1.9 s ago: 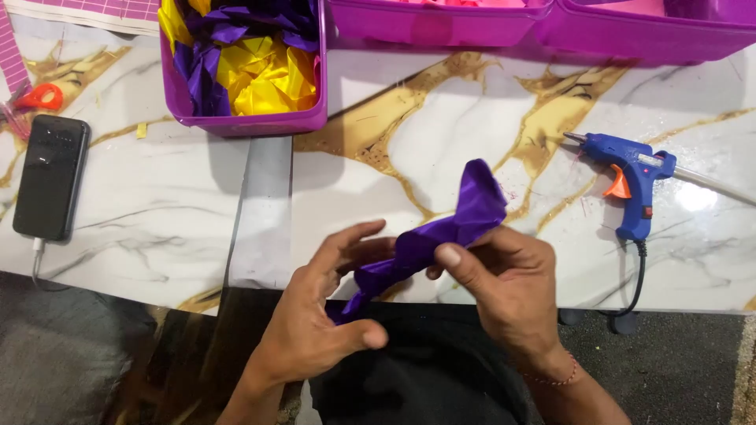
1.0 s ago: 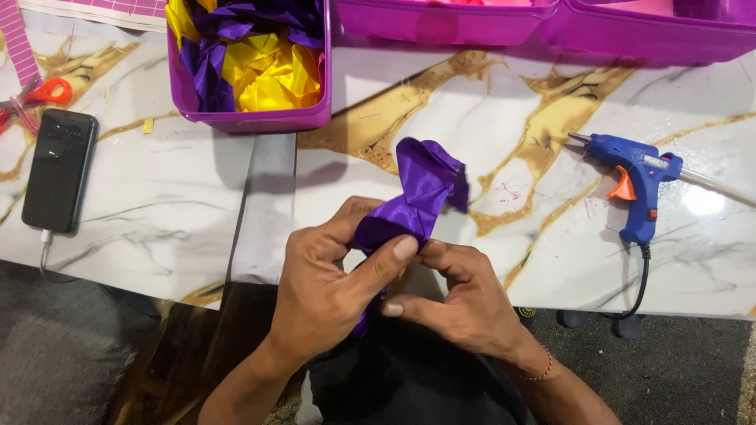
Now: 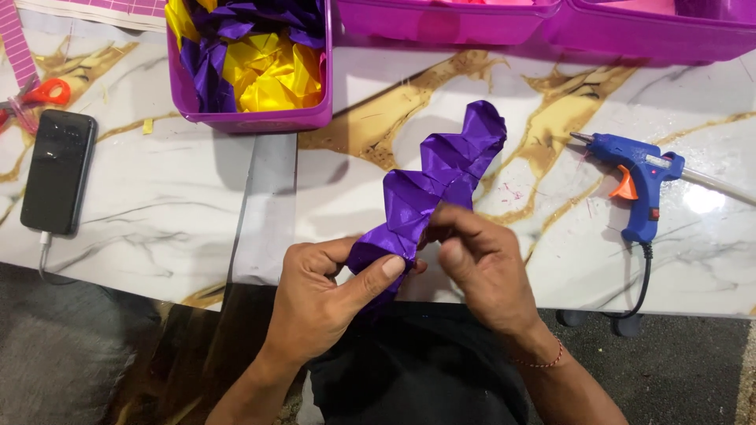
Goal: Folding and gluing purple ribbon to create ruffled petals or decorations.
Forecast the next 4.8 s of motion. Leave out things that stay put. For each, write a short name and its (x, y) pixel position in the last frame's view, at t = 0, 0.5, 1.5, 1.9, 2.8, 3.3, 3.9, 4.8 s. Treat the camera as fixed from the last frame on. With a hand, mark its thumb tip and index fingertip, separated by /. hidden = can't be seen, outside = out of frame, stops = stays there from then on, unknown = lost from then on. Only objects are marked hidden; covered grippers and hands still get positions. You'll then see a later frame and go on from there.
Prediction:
long ruffled purple ribbon strip: (423, 198) (436, 177) (435, 150) (429, 133) (431, 124) (431, 122) (334, 173) (322, 194)
left hand: (404, 265)/(415, 259) (407, 239)/(417, 238) (421, 276)/(398, 204) (436, 196)/(411, 137) (412, 244)/(383, 185) (398, 249)/(372, 189) (204, 324)/(156, 264) (155, 194)/(137, 160)
right hand: (447, 247)/(419, 227) (390, 280)/(390, 277) (452, 246)/(425, 226) (415, 252)/(432, 255) (426, 241)/(419, 206) (394, 274)/(413, 276) (479, 157)/(483, 133) (465, 191)/(462, 176)

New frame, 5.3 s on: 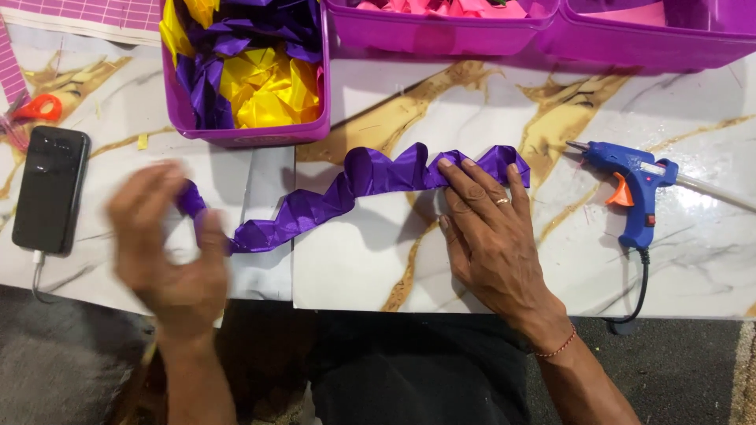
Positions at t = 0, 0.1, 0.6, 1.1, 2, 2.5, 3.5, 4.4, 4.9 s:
long ruffled purple ribbon strip: (321, 205) (320, 207) (338, 208) (334, 229) (292, 238) stops
blue hot glue gun: (634, 176) (634, 176) (634, 176) (634, 176) (634, 176) (633, 176) (541, 205) (529, 227) (532, 226)
left hand: (211, 205)/(178, 172) (306, 225)/(253, 167) (349, 206)/(373, 198) (351, 269)/(347, 241) (423, 233)/(432, 191) (420, 234)/(435, 196) (419, 236)/(440, 203) stops
right hand: (443, 213)/(439, 194) (438, 215)/(435, 193) (441, 223)/(422, 201) (459, 220)/(453, 204) (511, 220)/(511, 191) (618, 198)/(663, 213) (543, 222)/(569, 210) (526, 239)/(531, 225) (526, 241)/(538, 224)

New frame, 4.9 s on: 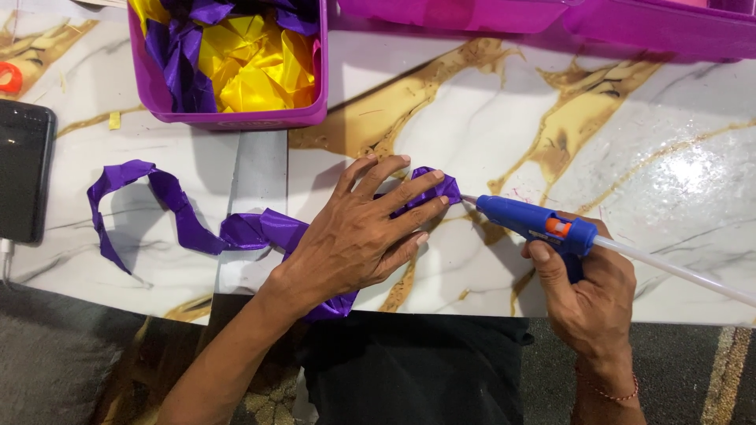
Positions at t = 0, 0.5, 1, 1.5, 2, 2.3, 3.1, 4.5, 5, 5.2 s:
blue hot glue gun: (547, 228) (546, 228) (542, 226) (537, 224) (538, 218) (537, 216) (538, 211) (534, 218) (540, 232) (542, 228)
right hand: (538, 243)/(551, 223) (536, 245)/(550, 228) (534, 243)/(545, 226) (530, 241)/(541, 223) (528, 233)/(542, 214) (528, 230)/(541, 212) (529, 227)/(542, 211) (524, 236)/(540, 213) (532, 250)/(547, 227) (534, 247)/(548, 226)

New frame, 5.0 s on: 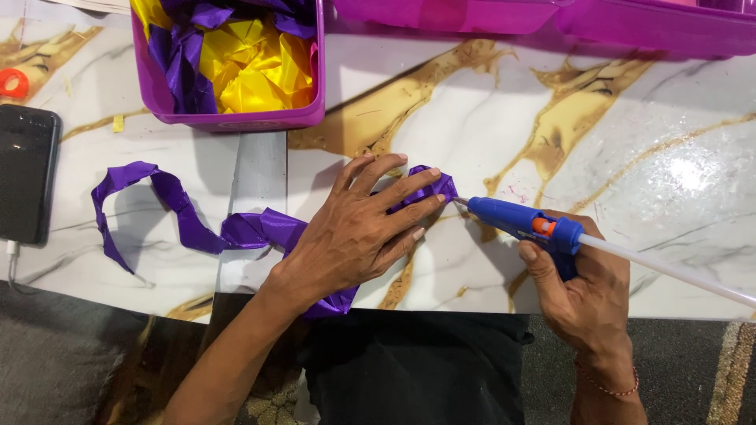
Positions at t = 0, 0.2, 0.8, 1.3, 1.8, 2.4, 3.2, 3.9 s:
blue hot glue gun: (535, 227) (537, 224) (529, 208) (529, 218) (532, 216) (526, 211) (524, 211) (533, 224)
right hand: (528, 246)/(543, 223) (530, 243)/(543, 222) (521, 227)/(536, 205) (521, 235)/(539, 211) (524, 234)/(538, 212) (519, 230)/(535, 207) (516, 230)/(533, 204) (526, 242)/(542, 219)

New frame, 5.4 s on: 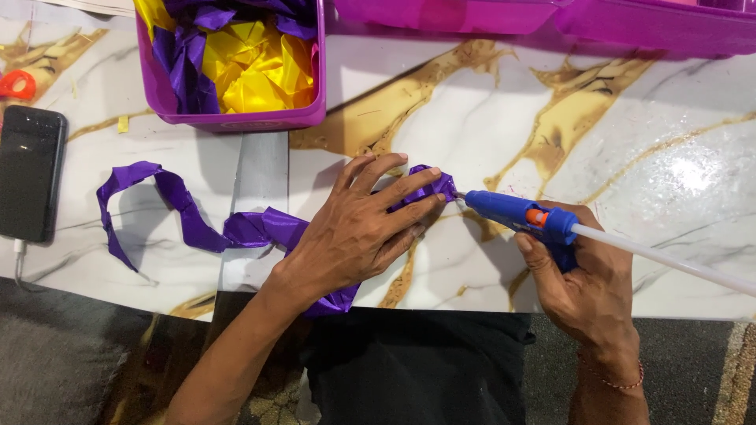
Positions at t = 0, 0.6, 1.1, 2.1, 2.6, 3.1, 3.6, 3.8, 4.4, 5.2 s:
blue hot glue gun: (529, 220) (553, 207) (627, 171) (640, 157) stops
folded purple ribbon petal: hidden hidden hidden hidden hidden outside (501, 154) (492, 180) (476, 174) (473, 170)
right hand: (524, 237)/(538, 213) (554, 225)/(557, 214) (614, 192)/(664, 180) (595, 128)/(624, 107) unknown

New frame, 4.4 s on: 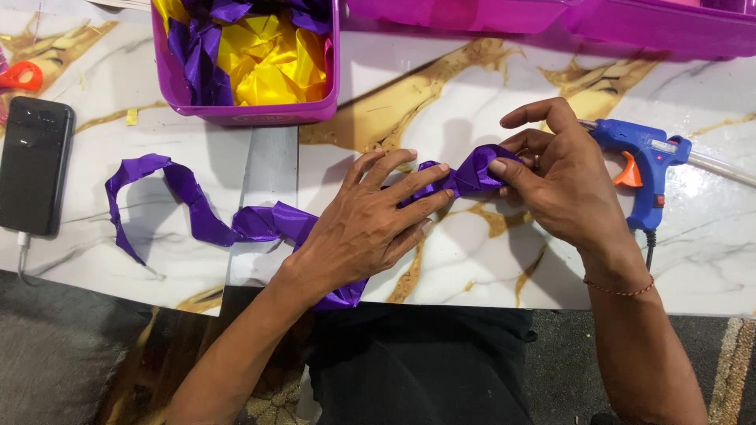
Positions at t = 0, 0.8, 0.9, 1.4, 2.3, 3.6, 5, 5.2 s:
left hand: (432, 220)/(451, 196) (433, 219)/(451, 193) (432, 219)/(450, 195) (433, 219)/(452, 195) (434, 219)/(454, 193) (434, 220)/(456, 193) (442, 225)/(466, 187) (445, 216)/(464, 181)
right hand: (493, 164)/(508, 128) (500, 195)/(482, 164) (505, 218)/(474, 171) (507, 232)/(465, 180) (502, 212)/(462, 182) (521, 206)/(474, 173) (509, 247)/(467, 191) (506, 245)/(464, 190)

